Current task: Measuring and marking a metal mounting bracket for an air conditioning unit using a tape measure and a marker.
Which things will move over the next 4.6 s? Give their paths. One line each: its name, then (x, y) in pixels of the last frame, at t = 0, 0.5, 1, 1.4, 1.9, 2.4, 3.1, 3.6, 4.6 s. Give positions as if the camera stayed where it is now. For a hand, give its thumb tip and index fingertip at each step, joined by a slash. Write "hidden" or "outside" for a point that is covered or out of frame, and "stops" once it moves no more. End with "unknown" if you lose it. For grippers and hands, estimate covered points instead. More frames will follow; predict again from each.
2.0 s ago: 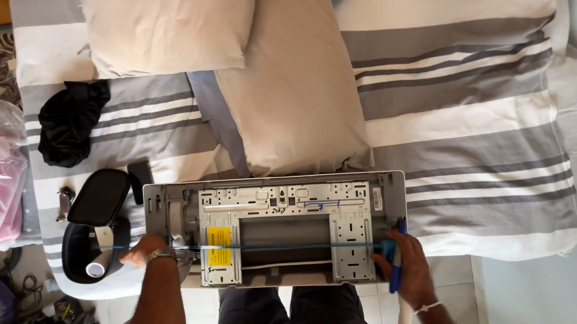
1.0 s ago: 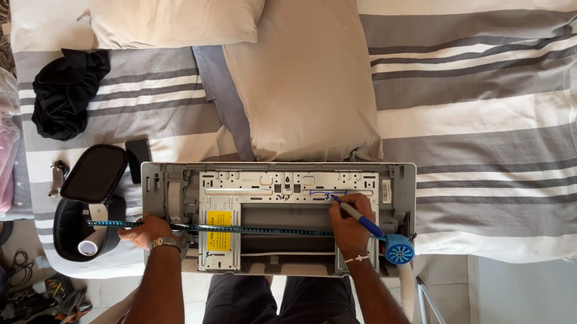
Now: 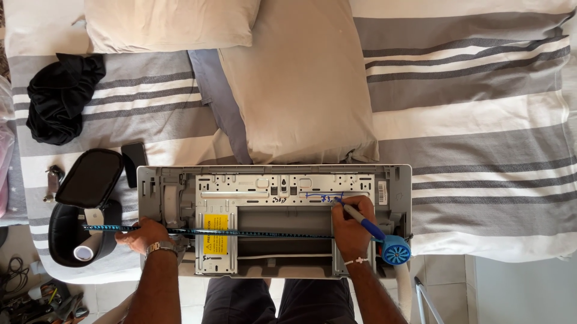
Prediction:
blue tape measure: (395, 251) (402, 252) (393, 252) (391, 256) outside outside outside outside outside
blue and grey marker: (362, 221) (392, 227) (403, 267) (394, 263) outside outside outside outside outside
left hand: (147, 230)/(121, 235) (152, 225)/(134, 225) (136, 225)/(116, 230) (180, 216)/(173, 210) (175, 246)/(162, 233) (235, 281)/(243, 281) outside (380, 182)/(374, 179) (372, 173)/(370, 172)
right hand: (344, 202)/(347, 201) (367, 211)/(370, 207) (390, 270)/(402, 244) (383, 267)/(390, 241) (420, 319)/(425, 294) outside outside (365, 321)/(365, 323) outside

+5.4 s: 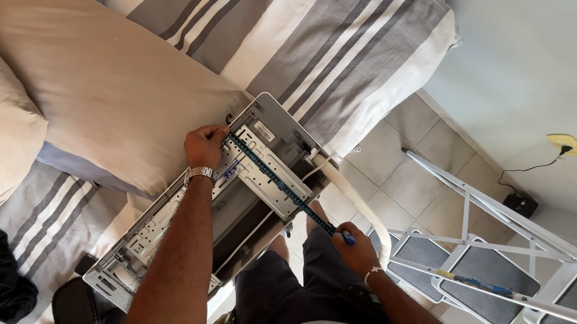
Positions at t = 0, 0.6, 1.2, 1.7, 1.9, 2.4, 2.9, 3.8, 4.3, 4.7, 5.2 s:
blue tape measure: (342, 238) (342, 239) (294, 252) (228, 287) (224, 285) (239, 287) stops
blue and grey marker: (348, 238) (351, 242) (304, 263) (269, 232) (293, 182) (287, 178) (300, 195) (290, 193) (293, 189) stops
left hand: (227, 130)/(226, 129) (219, 129)/(221, 130) (219, 240)/(221, 243) (226, 273)/(223, 268) (236, 278)/(220, 263) (242, 293)/(231, 258) stops
right hand: (338, 237)/(335, 238) (334, 239)/(336, 240) (282, 260)/(283, 244) (246, 226)/(236, 213) (269, 180)/(267, 176) (264, 179)/(266, 177) (277, 196)/(278, 196) (268, 196)/(270, 195) (271, 190)/(273, 189) stops

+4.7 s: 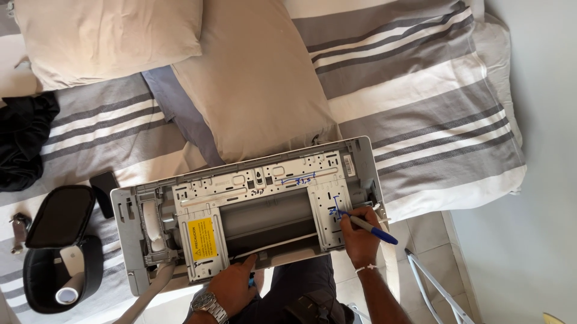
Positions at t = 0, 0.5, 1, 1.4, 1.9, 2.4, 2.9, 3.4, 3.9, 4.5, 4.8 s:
blue tape measure: (252, 281) (251, 282) (252, 282) (251, 282) (251, 282) (252, 283) (261, 281) (267, 304) (254, 319) (262, 299) (266, 301)
blue and grey marker: (369, 228) (367, 227) (371, 227) (372, 227) (371, 225) (374, 226) (397, 260) (278, 290) (242, 313) (265, 289) (268, 289)
left hand: (255, 288)/(256, 254) (256, 289)/(256, 255) (256, 289)/(255, 258) (256, 289)/(254, 257) (256, 289)/(254, 265) (256, 289)/(254, 268) (268, 287)/(269, 264) (270, 305)/(270, 292) (239, 320)/(232, 320) (179, 316)/(176, 321) (158, 323)/(187, 303)
right hand: (345, 216)/(349, 217) (343, 218)/(347, 219) (347, 215)/(351, 216) (346, 216)/(350, 218) (347, 214)/(351, 216) (350, 212)/(355, 214) (382, 242)/(366, 234) (288, 304)/(272, 278) outside/(250, 311) (266, 315)/(263, 293) (271, 317)/(271, 288)

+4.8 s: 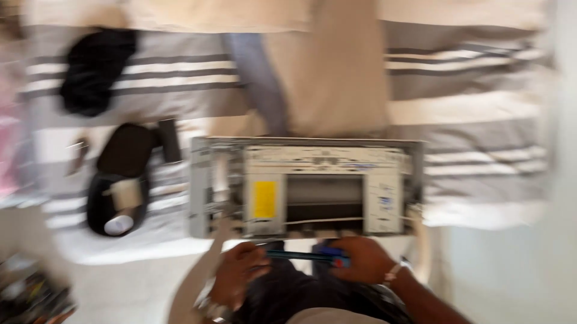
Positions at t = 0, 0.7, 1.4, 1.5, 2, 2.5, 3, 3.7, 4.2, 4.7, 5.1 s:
blue tape measure: (334, 257) (370, 245) (412, 237) (414, 235) (403, 221) (408, 209) (380, 233) (374, 232) (378, 231) stops
blue and grey marker: (329, 250) (372, 236) (436, 232) (435, 230) (451, 211) (445, 214) (440, 211) (463, 250) stops
left hand: (244, 255)/(262, 246) (352, 240)/(354, 241) (429, 243)/(412, 235) (431, 239)/(417, 236) (388, 235)/(379, 226) (409, 222)/(413, 192) (371, 243)/(372, 227) (373, 241)/(373, 224) (375, 241)/(375, 226) stops
right hand: (332, 273)/(330, 250) (366, 242)/(363, 234) (423, 236)/(419, 242) (423, 234)/(420, 242) (445, 217)/(440, 229) (445, 220)/(436, 223) (438, 218)/(433, 227) (455, 253)/(449, 251) stops

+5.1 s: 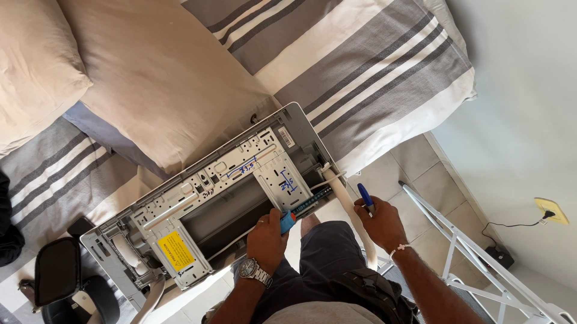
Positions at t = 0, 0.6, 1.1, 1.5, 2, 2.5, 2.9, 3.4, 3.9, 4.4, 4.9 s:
right hand: (356, 206)/(356, 206) (357, 204)/(358, 205) (357, 205)/(357, 205) (357, 205)/(357, 206) (358, 206)/(358, 206) (357, 205)/(357, 205) (356, 204)/(357, 205) (354, 204)/(355, 205) (355, 204)/(356, 205) (355, 205)/(356, 205) (361, 190)/(351, 203)

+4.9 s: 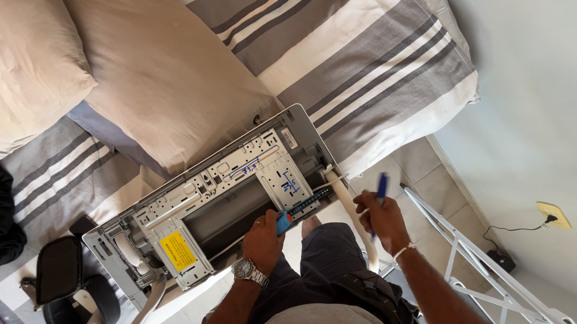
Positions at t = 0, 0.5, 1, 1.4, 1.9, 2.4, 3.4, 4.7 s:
blue tape measure: (284, 222) (251, 234) (212, 256) (215, 253) (216, 253) (214, 254) (232, 254) (350, 216)
blue and grey marker: (380, 196) (358, 205) (334, 210) (333, 209) (328, 208) (322, 211) (336, 221) (374, 226)
left hand: (286, 234)/(276, 220) (262, 241)/(246, 234) (224, 256)/(207, 254) (227, 255)/(210, 253) (227, 255)/(212, 252) (227, 255)/(210, 253) (244, 258)/(233, 241) (285, 227)/(275, 226)
right hand: (364, 192)/(354, 205) (330, 203)/(328, 198) (309, 206)/(313, 202) (309, 206)/(312, 203) (306, 206)/(308, 202) (299, 209)/(301, 205) (313, 215)/(311, 206) (332, 216)/(347, 200)

